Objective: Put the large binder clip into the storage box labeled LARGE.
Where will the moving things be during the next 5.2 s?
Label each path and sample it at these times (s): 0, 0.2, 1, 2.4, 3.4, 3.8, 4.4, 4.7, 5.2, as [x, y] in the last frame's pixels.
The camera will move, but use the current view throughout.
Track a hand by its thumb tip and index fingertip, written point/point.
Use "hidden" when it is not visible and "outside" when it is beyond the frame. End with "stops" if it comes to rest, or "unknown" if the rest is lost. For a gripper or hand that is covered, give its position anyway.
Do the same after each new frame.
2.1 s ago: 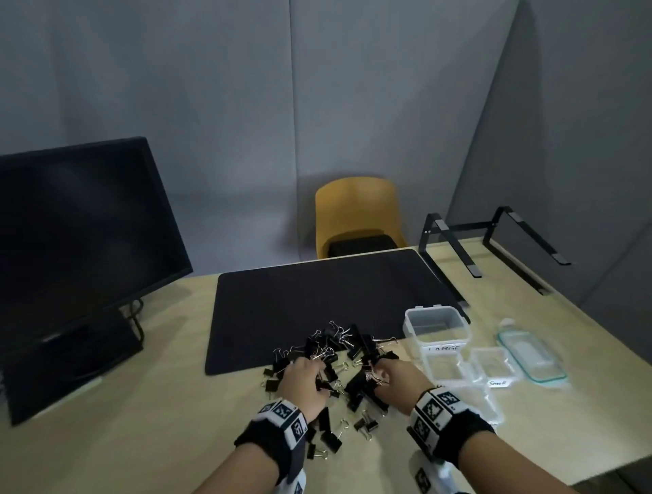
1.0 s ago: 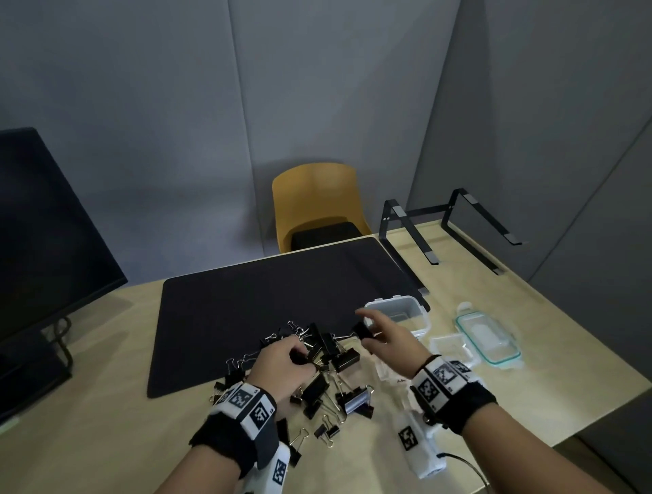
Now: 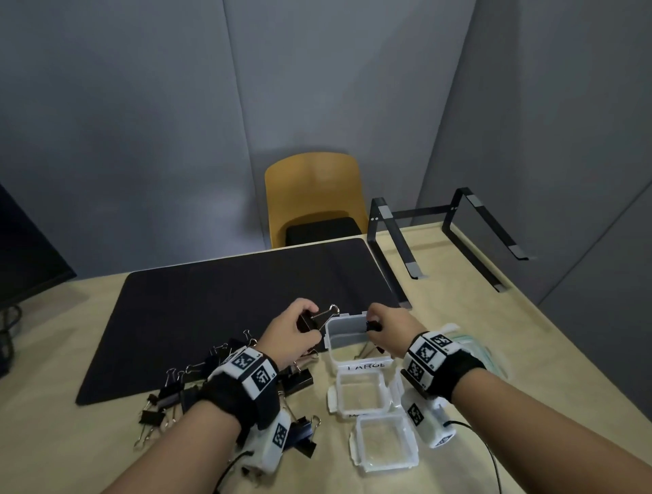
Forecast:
large black binder clip: [373, 327] [371, 334] [379, 347] stops
large black binder clip: [309, 321] [320, 323] [330, 325] [343, 341] [340, 350] stops
large black binder clip: [297, 382] [297, 382] [297, 382] [297, 382] [297, 382] [304, 377] [306, 352] [307, 321] [343, 326]
left hand: [316, 336]/[320, 314] [326, 337]/[327, 314] [338, 333]/[338, 318] [352, 342]/[349, 338] [295, 371]/[302, 365] [301, 384]/[303, 368] [313, 352]/[310, 344] [310, 316]/[317, 307] [347, 330]/[351, 319]
right hand: [370, 329]/[369, 322] [372, 332]/[372, 326] [388, 338]/[376, 316] [390, 343]/[370, 329] [371, 356]/[371, 311] stops

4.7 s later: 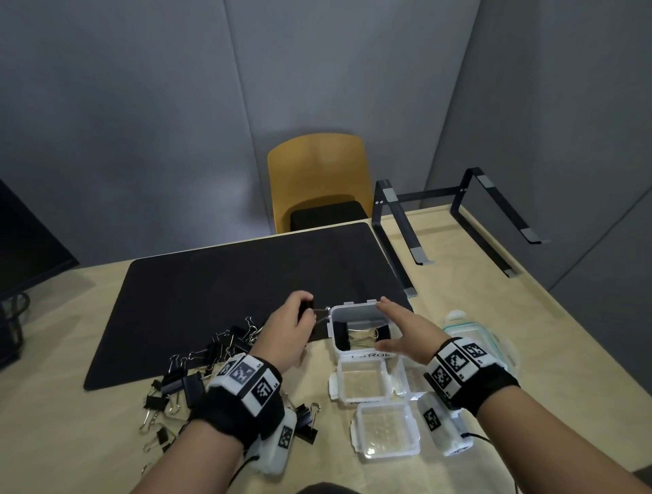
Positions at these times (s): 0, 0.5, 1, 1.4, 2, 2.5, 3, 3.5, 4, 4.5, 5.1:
large black binder clip: [307, 309] [345, 314] [361, 320] [357, 334] [349, 329] stops
large black binder clip: [303, 417] [303, 417] [303, 417] [303, 417] [303, 417] [303, 417] [299, 419] [299, 414] [317, 387] [389, 327] [388, 325]
large black binder clip: hidden hidden hidden hidden hidden [252, 407] [252, 407] [258, 396] [261, 369] [290, 327] [315, 313]
left hand: [310, 304]/[317, 295] [348, 318]/[352, 307] [361, 318]/[361, 312] [358, 312]/[358, 307] [333, 326]/[335, 311] [267, 376]/[275, 364] [240, 409]/[245, 388] [265, 405]/[254, 395] [265, 369]/[262, 368] [294, 334]/[299, 323] [323, 315]/[320, 304]
right hand: [374, 345]/[377, 299] [373, 344]/[376, 298] [374, 345]/[376, 298] [374, 344]/[376, 298] [374, 346]/[373, 302] [340, 360]/[336, 340] [272, 432]/[297, 406] [269, 424]/[297, 410] [294, 399]/[309, 389] [377, 339]/[379, 317] [387, 332]/[378, 322]

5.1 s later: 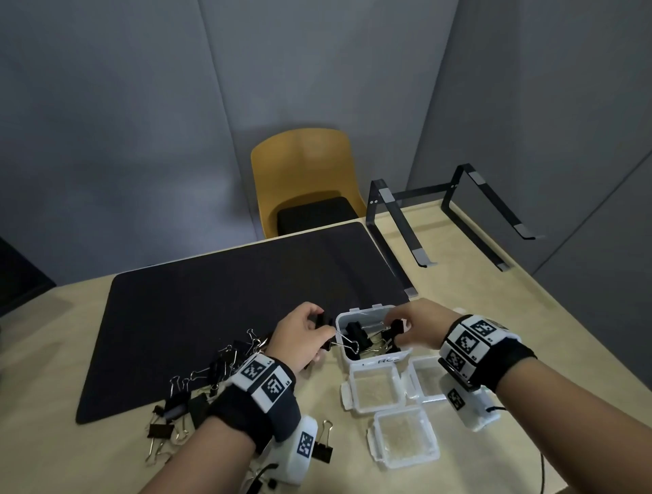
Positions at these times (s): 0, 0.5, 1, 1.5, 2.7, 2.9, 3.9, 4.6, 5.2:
large black binder clip: [395, 329] [391, 335] [391, 339] stops
large black binder clip: [325, 325] [334, 324] [358, 330] [359, 335] [357, 339] [356, 339] [350, 342] stops
large black binder clip: [298, 354] [298, 354] [298, 354] [298, 354] [298, 354] [298, 354] [298, 354] [296, 348] [296, 369]
large black binder clip: [200, 409] [200, 409] [200, 409] [200, 409] [200, 409] [200, 409] hidden [199, 414] [214, 404]
left hand: [333, 326]/[328, 314] [345, 323]/[339, 316] [370, 334]/[364, 324] [362, 332]/[357, 319] [353, 333]/[355, 322] [349, 329]/[354, 322] [270, 381]/[272, 375] [193, 426]/[192, 393] [224, 411]/[207, 388]
right hand: [397, 338]/[386, 328] [396, 342]/[382, 337] [397, 339]/[384, 331] [395, 339]/[376, 328] [398, 343]/[380, 337] [396, 346]/[377, 330] [326, 385]/[320, 374] [293, 381]/[294, 339] [300, 380]/[295, 359]

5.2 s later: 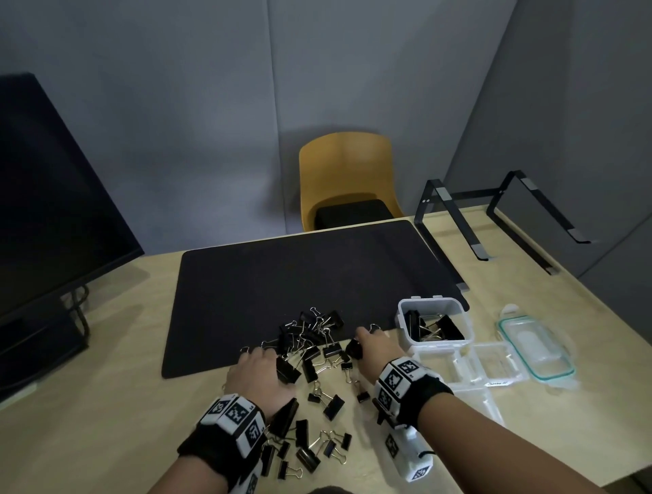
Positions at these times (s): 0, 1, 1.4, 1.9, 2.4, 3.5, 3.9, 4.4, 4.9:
large black binder clip: [356, 348] [437, 319] [438, 326] [433, 328] [435, 327] [435, 310] stops
large black binder clip: [287, 371] [362, 326] [375, 327] [400, 315] [410, 305] [397, 307] [399, 305] [401, 304] [408, 309]
left hand: [298, 377]/[278, 356] [368, 342]/[356, 319] [380, 342]/[369, 322] [402, 329]/[396, 309] [413, 318]/[402, 297] [400, 320]/[389, 300] [401, 318]/[390, 299] [404, 317]/[393, 298] [412, 325]/[403, 301]
right hand: [364, 356]/[357, 338] [434, 326]/[434, 315] [439, 323]/[435, 320] [439, 325]/[436, 332] [436, 329]/[441, 330] [441, 307]/[437, 304] [446, 326]/[426, 302] [444, 327]/[430, 301] [458, 309]/[443, 293]

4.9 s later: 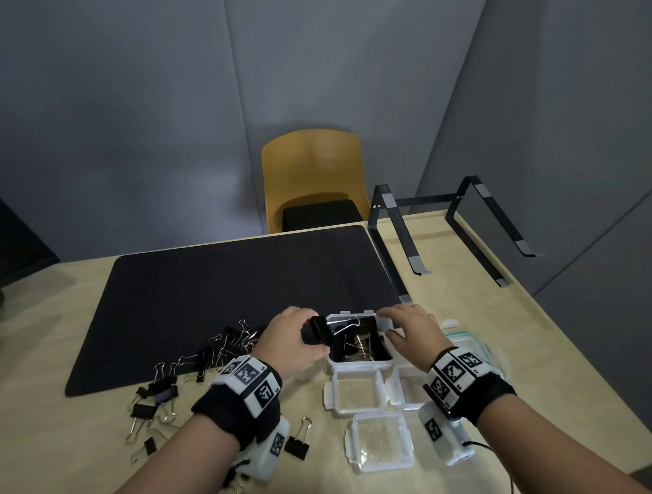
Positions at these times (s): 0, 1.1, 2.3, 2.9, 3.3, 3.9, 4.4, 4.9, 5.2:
large black binder clip: [319, 330] [352, 342] [348, 343] [346, 346] [347, 347] [349, 348] [349, 344] stops
left hand: [328, 345]/[324, 318] [353, 342]/[361, 319] [333, 327]/[334, 332] [340, 334]/[339, 334] [342, 331]/[338, 336] [344, 334]/[336, 345] [353, 345]/[353, 331] [351, 334]/[353, 330] [359, 343]/[351, 337]
right hand: [385, 326]/[373, 308] [380, 347]/[378, 343] [374, 343]/[371, 347] [375, 344]/[370, 348] [375, 347]/[375, 338] [385, 345]/[380, 325] [383, 344]/[378, 332] [387, 337]/[382, 327] [384, 346]/[380, 335]

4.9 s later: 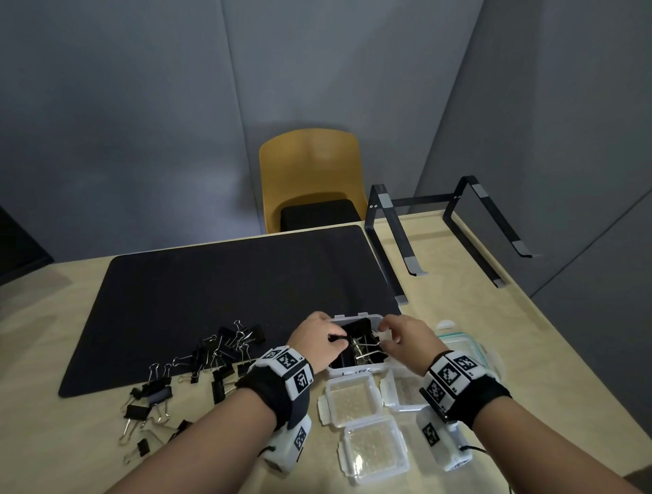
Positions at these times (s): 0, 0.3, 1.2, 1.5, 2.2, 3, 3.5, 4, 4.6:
left hand: [346, 335]/[348, 331] [354, 344]/[346, 338] [326, 346]/[334, 333] [344, 345]/[343, 331] [352, 341]/[346, 342] [348, 338]/[349, 325] [347, 340]/[349, 338] stops
right hand: [381, 338]/[378, 328] [379, 347]/[375, 335] [384, 334]/[377, 326] [381, 341]/[369, 327] [377, 332]/[370, 324] [379, 334]/[369, 326] [372, 333]/[369, 335] [374, 331]/[370, 330] [380, 348]/[373, 344]

